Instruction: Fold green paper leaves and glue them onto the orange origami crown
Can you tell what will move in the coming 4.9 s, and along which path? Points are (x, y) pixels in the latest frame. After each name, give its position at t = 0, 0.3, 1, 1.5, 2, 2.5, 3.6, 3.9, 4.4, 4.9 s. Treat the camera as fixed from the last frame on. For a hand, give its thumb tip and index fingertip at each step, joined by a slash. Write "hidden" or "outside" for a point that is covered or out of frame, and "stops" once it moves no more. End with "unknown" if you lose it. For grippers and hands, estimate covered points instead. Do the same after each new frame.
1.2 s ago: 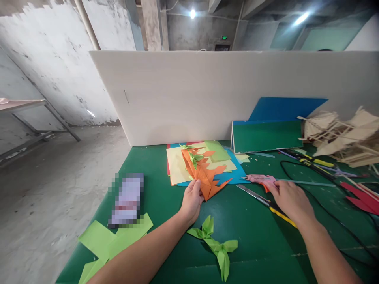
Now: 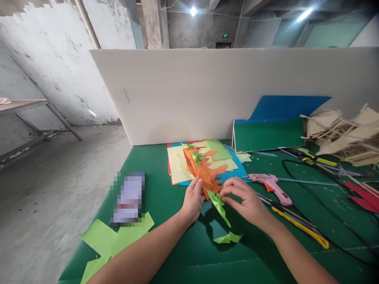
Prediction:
green origami leaf: (218, 204) (210, 177) (205, 178) (205, 179) (204, 179) (204, 179) (206, 178) (205, 178) (207, 172) (225, 178)
left hand: (205, 178)/(204, 180) (205, 178)/(205, 178) (205, 177)/(206, 177) (208, 178)/(209, 174) (208, 178)/(209, 175) (208, 178)/(209, 174) (207, 178)/(210, 175) (207, 178)/(210, 177) (204, 177)/(206, 170) (223, 207)/(219, 185)
right hand: (222, 197)/(221, 200) (217, 174)/(216, 176) (212, 174)/(209, 176) (211, 174)/(208, 176) (210, 175)/(208, 177) (209, 175)/(208, 176) (211, 177)/(212, 175) (210, 177)/(211, 176) (223, 169)/(218, 159) (235, 165)/(231, 150)

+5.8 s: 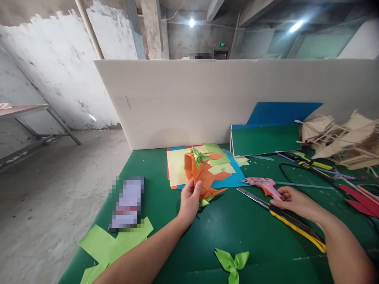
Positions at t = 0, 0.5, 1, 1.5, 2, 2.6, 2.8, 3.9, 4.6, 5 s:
pink hot glue gun: (266, 185) (276, 172) (265, 165) (234, 175) (232, 174) (232, 176) (232, 175) (236, 174) (266, 165) (267, 170)
green origami leaf: (205, 202) (209, 204) (213, 205) (212, 205) (212, 204) (210, 204) stops
left hand: (202, 182)/(204, 181) (204, 188)/(202, 181) (212, 188)/(206, 171) (211, 188)/(202, 170) (211, 187)/(202, 169) (210, 187)/(200, 169) stops
right hand: (272, 197)/(279, 193) (281, 186)/(280, 182) (265, 179)/(265, 173) (230, 185)/(240, 183) (235, 183)/(240, 182) (234, 185)/(240, 183) (236, 184)/(239, 181) (243, 182)/(242, 177) (267, 174)/(267, 175) unknown

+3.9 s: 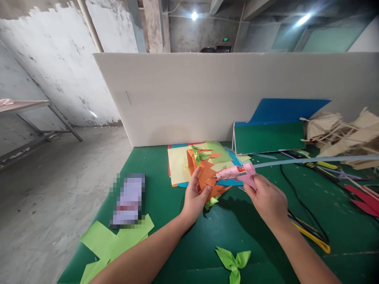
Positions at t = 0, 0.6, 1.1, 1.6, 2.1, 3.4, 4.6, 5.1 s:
pink hot glue gun: (241, 173) (272, 164) (274, 169) (277, 178) stops
green origami leaf: (235, 265) (235, 265) (235, 265) (235, 265) (225, 256) (210, 165) (203, 175) (202, 175)
left hand: (212, 186)/(200, 166) (211, 186)/(200, 167) (211, 186)/(200, 167) (211, 185)/(200, 167) (211, 185)/(199, 166) (201, 181)/(196, 166) (207, 183)/(198, 168) (207, 183)/(197, 168)
right hand: (247, 181)/(247, 176) (272, 173)/(272, 174) unknown

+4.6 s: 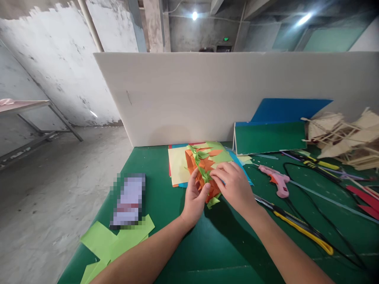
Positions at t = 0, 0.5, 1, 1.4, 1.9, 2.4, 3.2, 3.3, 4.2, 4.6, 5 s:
orange origami crown: (203, 173) (202, 173) (203, 173) (203, 173) (203, 174) (204, 175) (205, 175) (205, 175) (202, 161) (188, 142) (178, 150)
green origami leaf: (213, 202) (212, 203) (212, 203) (212, 204) (212, 204) (212, 204) (212, 206) (212, 205) (200, 185) hidden hidden
green origami leaf: (205, 175) (204, 176) (203, 176) (203, 177) (203, 177) (205, 180) (205, 182) (205, 181) (192, 160) hidden hidden
left hand: (208, 183)/(199, 168) (208, 184)/(199, 168) (207, 183)/(198, 168) (207, 183)/(198, 168) (206, 182)/(194, 166) (203, 179)/(202, 178) (205, 180)/(205, 182) (205, 180)/(205, 182) (189, 159)/(192, 158) (173, 145)/(175, 139) (158, 149)/(160, 150)
right hand: (215, 174)/(211, 176) (214, 175)/(210, 178) (212, 176)/(209, 178) (212, 177)/(208, 179) (211, 177)/(208, 181) (212, 178)/(209, 180) (212, 178)/(210, 182) (212, 178)/(210, 182) (249, 158)/(244, 153) (236, 161)/(232, 160) (213, 191)/(209, 194)

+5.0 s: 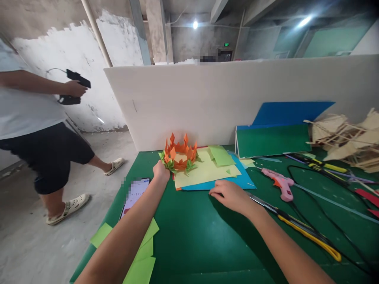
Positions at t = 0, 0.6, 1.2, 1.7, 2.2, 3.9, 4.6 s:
orange paper sheet: hidden (194, 183) (194, 183) (205, 180) (204, 182) (207, 256) (207, 256)
blue paper sheet: (228, 181) (223, 170) (222, 171) (222, 166) (222, 165) (218, 167) (217, 163)
pale yellow paper sheet: (205, 169) (203, 163) (203, 163) (202, 160) (203, 159) stops
left hand: (162, 154)/(164, 154) (168, 163)/(163, 162) (201, 186)/(210, 180) (204, 179)/(202, 183) (197, 179)/(202, 181) (195, 176)/(198, 174) (194, 174)/(197, 175)
right hand: (213, 193)/(210, 197) (212, 184)/(206, 175) (208, 187)/(206, 179) (207, 183)/(206, 175) (209, 177)/(208, 180) (227, 266)/(215, 252) (221, 186)/(214, 183)

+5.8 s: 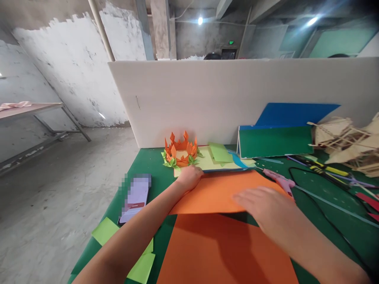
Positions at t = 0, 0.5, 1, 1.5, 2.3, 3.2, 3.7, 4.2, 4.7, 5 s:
orange paper sheet: (220, 252) (220, 252) (220, 252) (220, 252) (218, 245) (239, 256) (232, 257) (235, 261) (232, 262) (232, 257)
orange paper sheet: (225, 194) (220, 217) (215, 242) (215, 242) (215, 245) (232, 252) (225, 251) (228, 253) (227, 253) (229, 248)
blue paper sheet: (228, 167) (230, 182) stops
pale yellow paper sheet: (204, 161) (208, 164) (208, 164) (211, 158) (207, 166) stops
left hand: (200, 177)/(202, 179) (203, 183)/(208, 188) (206, 176)/(206, 172) (198, 162)/(208, 158) (226, 239)/(226, 199) (247, 276)/(254, 249) outside/(244, 281) outside outside outside

